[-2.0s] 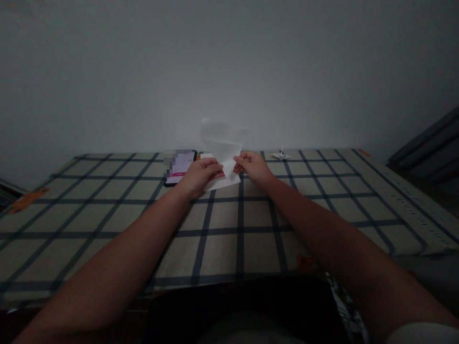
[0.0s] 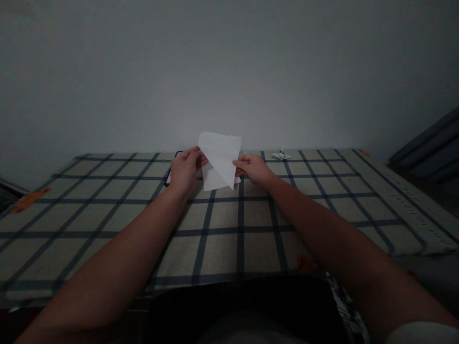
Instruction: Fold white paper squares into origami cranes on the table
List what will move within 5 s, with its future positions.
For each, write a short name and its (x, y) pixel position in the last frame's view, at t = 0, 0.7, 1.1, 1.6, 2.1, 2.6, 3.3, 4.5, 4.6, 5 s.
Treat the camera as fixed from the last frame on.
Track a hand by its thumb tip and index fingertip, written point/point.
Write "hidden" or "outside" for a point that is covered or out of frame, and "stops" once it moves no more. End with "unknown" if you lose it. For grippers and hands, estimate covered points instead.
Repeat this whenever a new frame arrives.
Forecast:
white folded paper sheet: (223, 155) (221, 156) (222, 158) (222, 157) (222, 158) (224, 158) (225, 155) (236, 139) (241, 139) (229, 137)
left hand: (202, 152)/(203, 149) (202, 151)/(205, 156) (201, 151)/(200, 150) (214, 154)/(215, 158) (220, 160)/(220, 162) (218, 156)/(218, 160) (221, 158)/(221, 162) (231, 172)/(226, 175) (224, 162)/(221, 166) (200, 146)/(198, 151)
right hand: (231, 162)/(236, 167) (229, 166)/(233, 170) (230, 166)/(232, 170) (231, 165)/(234, 168) (232, 159)/(232, 162) (231, 161)/(234, 166) (233, 158)/(236, 163) (236, 153)/(238, 157) (235, 153)/(237, 156) (239, 148)/(236, 158)

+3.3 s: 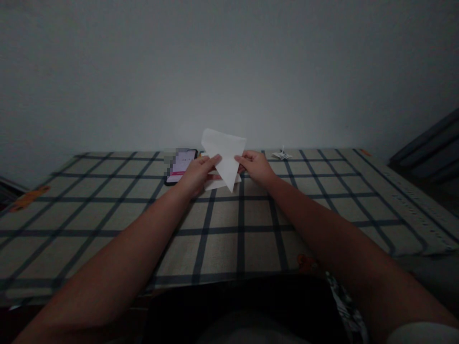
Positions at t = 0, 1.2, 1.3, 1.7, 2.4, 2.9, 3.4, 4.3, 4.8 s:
white folded paper sheet: (226, 154) (236, 138) (241, 138) (230, 136) (234, 189) (229, 201) (226, 206) (230, 198) (225, 189)
left hand: (221, 157)/(221, 161) (232, 171)/(226, 174) (225, 161)/(222, 165) (200, 145)/(199, 150) (224, 162)/(222, 167) (230, 169)/(227, 176) (232, 175)/(229, 181) (230, 168)/(224, 176) (222, 161)/(216, 168)
right hand: (234, 157)/(237, 162) (236, 152)/(239, 156) (236, 152)/(238, 155) (240, 147)/(236, 157) (228, 168)/(232, 173) (231, 167)/(231, 168) (231, 164)/(232, 167) (230, 167)/(232, 171) (230, 169)/(237, 175)

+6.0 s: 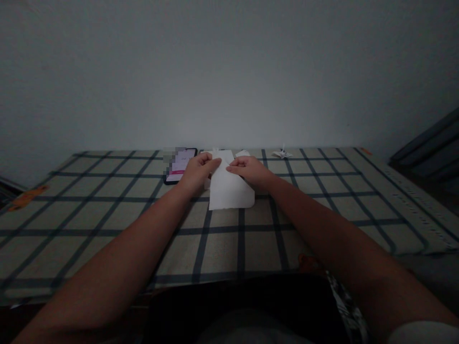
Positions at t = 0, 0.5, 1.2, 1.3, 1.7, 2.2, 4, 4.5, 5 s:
white folded paper sheet: (228, 189) (232, 195) (230, 189) (231, 190) (234, 194) (223, 180) (223, 155) (221, 166) (223, 162)
left hand: (223, 162)/(217, 167) (223, 167)/(223, 167) (205, 146)/(210, 153) (218, 154)/(216, 163) (227, 165)/(220, 174) (210, 149)/(204, 162) (200, 141)/(211, 159) (216, 160)/(218, 156) (218, 161)/(217, 151)
right hand: (228, 169)/(230, 173) (228, 172)/(230, 176) (230, 167)/(233, 171) (230, 168)/(232, 172) (229, 165)/(231, 170) (231, 166)/(231, 170) (240, 146)/(244, 155) (242, 155)/(240, 151) (237, 154)/(238, 152)

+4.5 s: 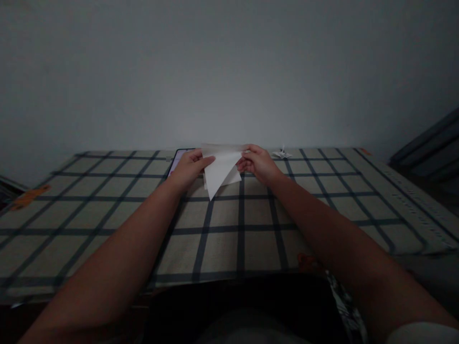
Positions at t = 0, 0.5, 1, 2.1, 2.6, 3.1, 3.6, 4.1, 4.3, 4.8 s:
white folded paper sheet: (220, 166) (223, 162) (220, 160) (219, 162) (218, 161) (219, 162) (224, 172) (224, 172) (227, 172) (231, 178)
left hand: (216, 160)/(218, 156) (218, 161)/(216, 151) (219, 156)/(221, 156) (214, 154)/(212, 161) (211, 150)/(213, 150) (211, 150)/(209, 161) (221, 162)/(214, 171) (210, 152)/(215, 159) (223, 161)/(216, 173) (229, 166)/(225, 175)
right hand: (242, 155)/(239, 151) (236, 154)/(237, 152) (234, 155)/(242, 143) (237, 150)/(237, 156) (240, 149)/(241, 157) (234, 154)/(234, 158) (227, 164)/(227, 168) (229, 163)/(231, 169) (231, 162)/(233, 168) (230, 163)/(229, 167)

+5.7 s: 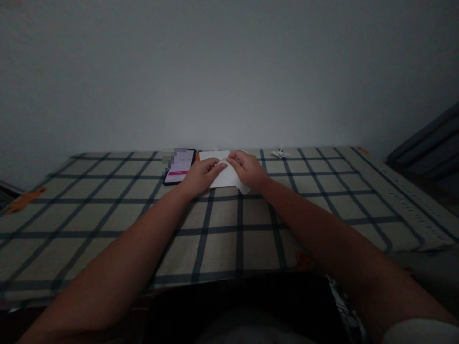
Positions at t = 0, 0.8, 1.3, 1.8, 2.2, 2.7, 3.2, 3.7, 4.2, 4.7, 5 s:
white folded paper sheet: (229, 176) (226, 173) (225, 177) (223, 170) (221, 159) (224, 151) (226, 178) (229, 188) stops
left hand: (226, 166)/(222, 175) (222, 163)/(217, 173) (224, 166)/(216, 175) (218, 161)/(217, 167) (205, 152)/(206, 157) (214, 159)/(218, 157) (218, 158)/(214, 141) (223, 164)/(222, 166) (222, 163)/(220, 168) (222, 163)/(221, 165) (223, 162)/(221, 164)
right hand: (228, 159)/(227, 163) (229, 159)/(229, 165) (228, 165)/(228, 168) (230, 163)/(230, 166) (239, 154)/(239, 157) (230, 154)/(225, 160) (228, 165)/(231, 172) (224, 169)/(227, 173) stops

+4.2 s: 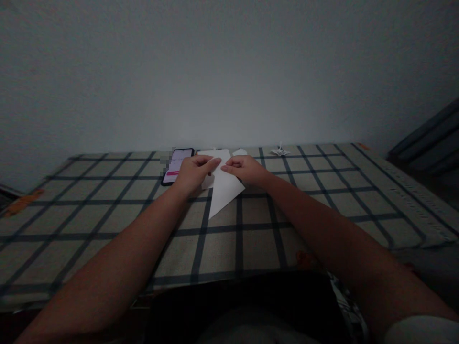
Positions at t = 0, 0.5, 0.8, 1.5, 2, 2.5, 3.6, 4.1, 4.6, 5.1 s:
white folded paper sheet: (223, 186) (225, 186) (226, 187) (228, 187) (225, 184) (227, 186) (213, 175) (210, 173) (219, 163) (227, 153)
left hand: (220, 162)/(218, 167) (220, 161)/(219, 164) (221, 161)/(219, 163) (221, 165)/(218, 168) (214, 156)/(213, 165) (221, 164)/(214, 170) (206, 151)/(204, 156) (201, 149)/(198, 153) unknown
right hand: (222, 169)/(226, 174) (222, 169)/(227, 174) (222, 170)/(226, 174) (222, 170)/(227, 174) (222, 169)/(227, 173) (222, 167)/(224, 166) (224, 167)/(227, 171) (226, 169)/(229, 173) (230, 151)/(230, 162) (230, 153)/(229, 156)

